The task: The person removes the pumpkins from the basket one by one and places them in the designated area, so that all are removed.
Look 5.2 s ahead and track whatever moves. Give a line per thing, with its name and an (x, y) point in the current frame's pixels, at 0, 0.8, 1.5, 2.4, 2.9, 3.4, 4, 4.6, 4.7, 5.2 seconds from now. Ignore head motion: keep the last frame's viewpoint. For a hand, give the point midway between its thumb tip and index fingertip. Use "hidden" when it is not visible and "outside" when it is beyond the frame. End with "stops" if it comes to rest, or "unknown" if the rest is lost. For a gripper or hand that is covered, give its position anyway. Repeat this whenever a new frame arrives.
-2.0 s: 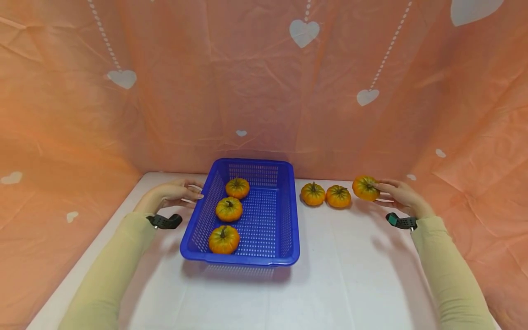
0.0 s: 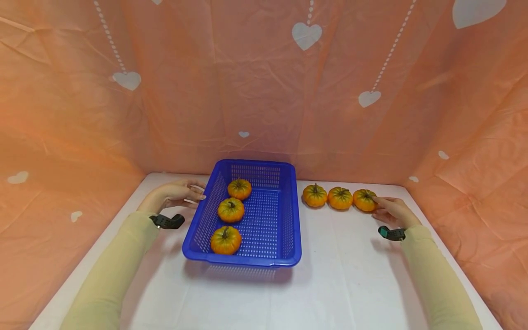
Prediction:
right hand: (372, 200) (386, 196) (379, 175) (330, 157) (296, 158) (266, 167) (245, 184) (232, 201) (231, 203) (228, 213)

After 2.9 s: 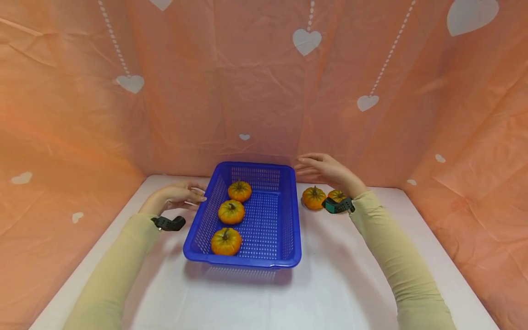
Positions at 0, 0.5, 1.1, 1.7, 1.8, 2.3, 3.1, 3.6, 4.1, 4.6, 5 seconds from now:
small orange pumpkin: (226, 242) (226, 242) (226, 242) (226, 242) (226, 242) (226, 242) (226, 242) (224, 243) (223, 243) (224, 242) (230, 228)
right hand: (296, 160) (267, 169) (245, 186) (233, 203) (232, 205) (228, 215) (227, 229) (222, 235) (219, 238) (221, 236) (229, 220)

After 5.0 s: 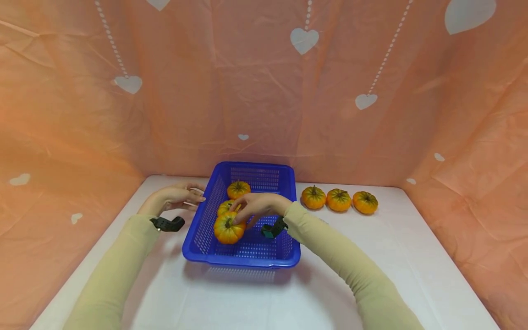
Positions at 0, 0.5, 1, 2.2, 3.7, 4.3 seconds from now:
small orange pumpkin: (229, 228) (243, 210) (268, 194) (318, 210) (320, 222) (321, 222)
right hand: (228, 220) (243, 201) (270, 187) (323, 204) (326, 217) (333, 208)

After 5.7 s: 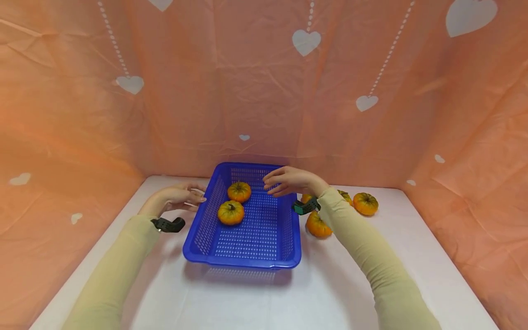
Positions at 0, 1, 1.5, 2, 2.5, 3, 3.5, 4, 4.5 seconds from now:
small orange pumpkin: (231, 214) (231, 214) (231, 214) (228, 219) (227, 223) (227, 225) (227, 223) (238, 206) (261, 192)
right hand: (263, 181) (236, 199) (235, 204) (231, 214) (228, 216) (227, 218) (227, 216) (239, 197) (261, 185)

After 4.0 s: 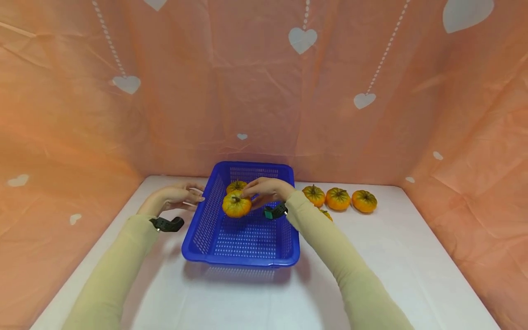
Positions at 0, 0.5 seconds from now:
small orange pumpkin: (237, 204) (260, 191)
right hand: (238, 196) (259, 183)

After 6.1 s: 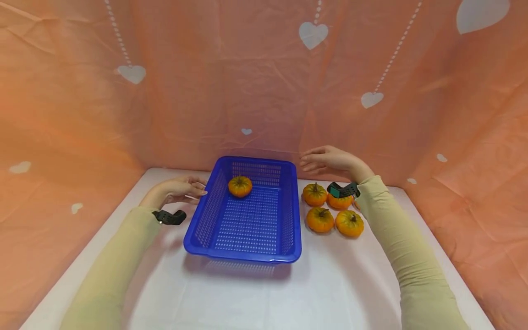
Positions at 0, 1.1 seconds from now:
right hand: (298, 158) (254, 171)

